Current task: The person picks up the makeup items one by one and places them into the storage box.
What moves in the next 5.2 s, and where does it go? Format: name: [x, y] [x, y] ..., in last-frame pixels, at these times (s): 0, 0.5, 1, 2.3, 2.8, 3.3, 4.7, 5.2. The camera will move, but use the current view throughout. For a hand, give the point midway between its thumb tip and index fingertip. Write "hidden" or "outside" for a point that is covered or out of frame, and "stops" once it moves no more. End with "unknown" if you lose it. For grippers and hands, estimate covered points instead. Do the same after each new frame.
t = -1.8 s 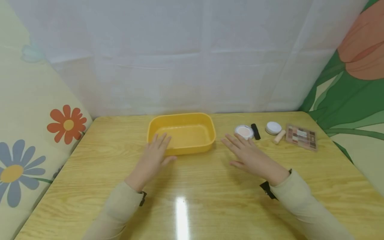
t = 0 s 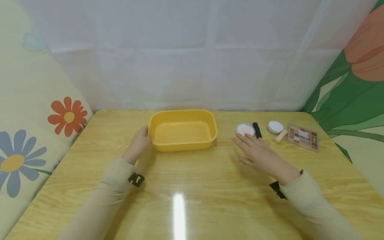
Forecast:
right hand: [238, 150] [242, 149] [242, 142] [247, 135] [245, 136] [244, 133] stops

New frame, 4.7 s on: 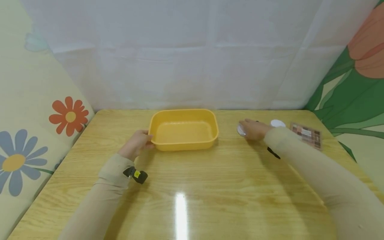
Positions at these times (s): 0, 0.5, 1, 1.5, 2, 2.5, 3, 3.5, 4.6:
round pink blush compact: [247, 129] [245, 129] [246, 130] [243, 131] [243, 132] [241, 132] [239, 132] [233, 134] [213, 135]
right hand: [245, 128] [246, 129] [245, 129] [243, 131] [243, 131] [240, 131] [238, 131] [232, 133] [211, 136]

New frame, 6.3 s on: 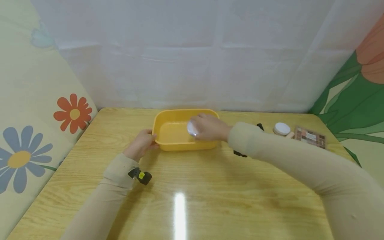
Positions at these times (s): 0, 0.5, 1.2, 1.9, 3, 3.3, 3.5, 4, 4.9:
round pink blush compact: [196, 129] [190, 128] [185, 133] [178, 134] [172, 137] hidden hidden hidden [169, 139]
right hand: [193, 130] [186, 130] [181, 132] [175, 133] [170, 137] unknown

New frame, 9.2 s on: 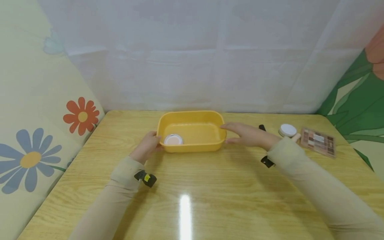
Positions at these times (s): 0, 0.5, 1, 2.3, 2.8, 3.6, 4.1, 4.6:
right hand: [226, 135] [229, 134] [232, 134] [245, 136] [248, 136] [257, 135] [262, 135] [267, 137]

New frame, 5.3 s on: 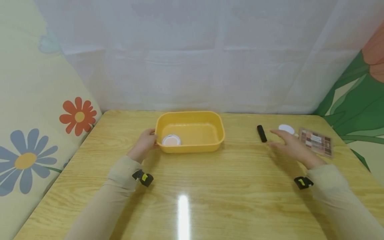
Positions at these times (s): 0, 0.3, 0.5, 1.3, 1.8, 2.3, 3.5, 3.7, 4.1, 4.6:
right hand: [272, 137] [276, 135] [278, 134] [283, 131] [282, 130] [284, 130] [285, 128] [285, 127] [283, 127] [280, 127]

